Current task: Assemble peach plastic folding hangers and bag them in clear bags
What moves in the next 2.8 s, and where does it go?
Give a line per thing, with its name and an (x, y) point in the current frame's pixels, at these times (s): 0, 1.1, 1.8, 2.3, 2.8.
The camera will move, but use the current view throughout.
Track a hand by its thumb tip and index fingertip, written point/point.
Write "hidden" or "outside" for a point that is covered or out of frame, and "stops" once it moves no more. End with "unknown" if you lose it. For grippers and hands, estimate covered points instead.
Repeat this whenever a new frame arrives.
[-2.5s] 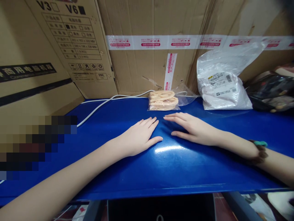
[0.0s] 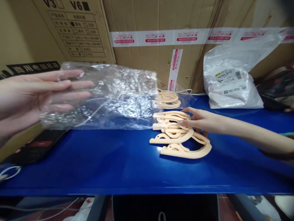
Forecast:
clear plastic bag: (108, 96) (273, 130) (266, 135) (253, 132) (253, 132)
clear plastic bag: (175, 100) (175, 100) (175, 100) (169, 99) (168, 97)
bunch of peach folding hangers: (180, 134) (184, 139) (181, 134) (179, 135) (179, 135)
left hand: (76, 87)/(86, 74) (205, 177)/(198, 139) (183, 151)/(184, 120) (158, 93)/(156, 93) (162, 86)/(164, 89)
right hand: (177, 125)/(177, 116) (230, 105)/(231, 110) (229, 111)/(229, 112) (178, 94)/(182, 92) (178, 99)/(175, 91)

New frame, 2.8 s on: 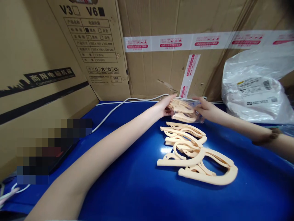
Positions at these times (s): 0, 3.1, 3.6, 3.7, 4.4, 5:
clear plastic bag: (185, 110) (258, 117) (274, 138) (276, 140) stops
bunch of peach folding hangers: (183, 110) (189, 163) stops
peach folding hanger: hidden (179, 116) (179, 116) (179, 116) (181, 117) (200, 96)
peach folding hanger: hidden (162, 162) (160, 156) (160, 155) (157, 157) (157, 157)
left hand: (176, 94)/(178, 98) (163, 185)/(178, 153) (161, 170)/(165, 131) (160, 168)/(165, 130) (167, 115)/(166, 116) (180, 75)/(182, 81)

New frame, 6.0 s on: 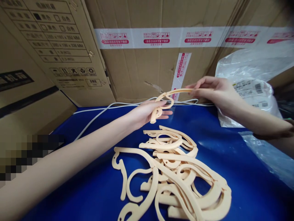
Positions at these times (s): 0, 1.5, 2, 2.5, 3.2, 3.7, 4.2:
peach folding hanger: (172, 97) (168, 100) (204, 106) (176, 95) (196, 92) (193, 113) (189, 113)
peach hanger end clip: hidden hidden (224, 122) (154, 113) (144, 116) (144, 117) hidden
peach hanger hook: (166, 103) (160, 109) (165, 111) (164, 115) stops
left hand: (168, 102)/(172, 104) (166, 95)/(168, 103) (164, 104)/(163, 112) (167, 99)/(171, 104) (151, 105)/(147, 110) (152, 113)/(148, 108) (145, 115)/(148, 107)
right hand: (191, 92)/(197, 88) (177, 98)/(178, 104) (183, 91)/(180, 99) (186, 93)/(189, 93) (193, 94)/(193, 96) (199, 117)/(192, 117) (186, 120)/(183, 118)

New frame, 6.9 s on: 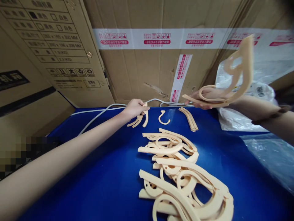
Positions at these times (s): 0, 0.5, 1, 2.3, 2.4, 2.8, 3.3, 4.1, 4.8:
peach folding hanger: (230, 83) (210, 89) (191, 95) (157, 123) (156, 124) (143, 119) (149, 123) (169, 115) (183, 114)
peach hanger hook: hidden hidden hidden hidden hidden hidden hidden (158, 110) (164, 118)
curved peach hanger arm: hidden hidden hidden (172, 114) (177, 117) (200, 116) (193, 118) hidden hidden
left hand: (150, 109)/(146, 109) (150, 113)/(146, 107) (154, 111)/(156, 110) (171, 128)/(170, 122) (169, 128)/(170, 125) (153, 100)/(153, 111) (163, 108)/(161, 115) (176, 101)/(165, 109) (169, 108)/(167, 116)

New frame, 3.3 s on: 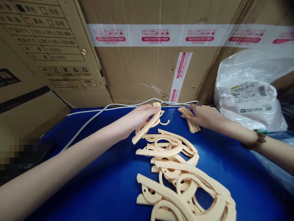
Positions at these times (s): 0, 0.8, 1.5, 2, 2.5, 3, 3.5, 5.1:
peach folding hanger: (148, 124) (167, 116) (182, 115) (203, 105) (187, 93) (167, 108) (173, 112) hidden
peach hanger end clip: hidden hidden hidden (211, 96) (164, 125) (147, 121) (158, 112) (147, 113)
peach hanger hook: hidden (157, 111) (163, 119) stops
left hand: (161, 108)/(159, 116) (175, 101)/(164, 110) (168, 109)/(166, 117) (170, 112)/(163, 117) (175, 108)/(177, 115) (161, 102)/(164, 113) (163, 103)/(162, 113) (149, 121)/(152, 112)
right hand: (181, 115)/(192, 113) (164, 113)/(164, 118) (184, 114)/(187, 117) (190, 99)/(194, 111) (193, 91)/(204, 84) (175, 111)/(172, 112) (171, 111)/(176, 119) unknown

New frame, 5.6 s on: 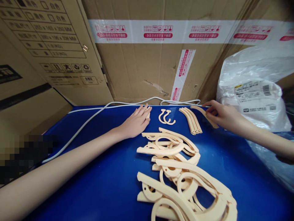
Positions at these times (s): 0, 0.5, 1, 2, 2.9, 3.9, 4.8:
peach folding hanger: (205, 115) (199, 119) (198, 120) stops
peach folding hanger: (172, 196) (172, 196) (172, 196) (172, 196) (169, 200) (174, 125) (185, 125)
peach hanger end clip: (148, 112) hidden hidden (146, 119) (146, 119) hidden hidden
left hand: (150, 118)/(151, 108) (160, 115)/(161, 104) (189, 133)/(190, 121) outside/(168, 181) outside/(159, 164) (167, 133)/(174, 115) (163, 97)/(164, 107)
right hand: (204, 114)/(202, 109) (197, 115)/(196, 113) (195, 120)/(196, 118) (189, 167)/(192, 171) (175, 174)/(160, 157) (171, 110)/(168, 112) (175, 103)/(171, 102)

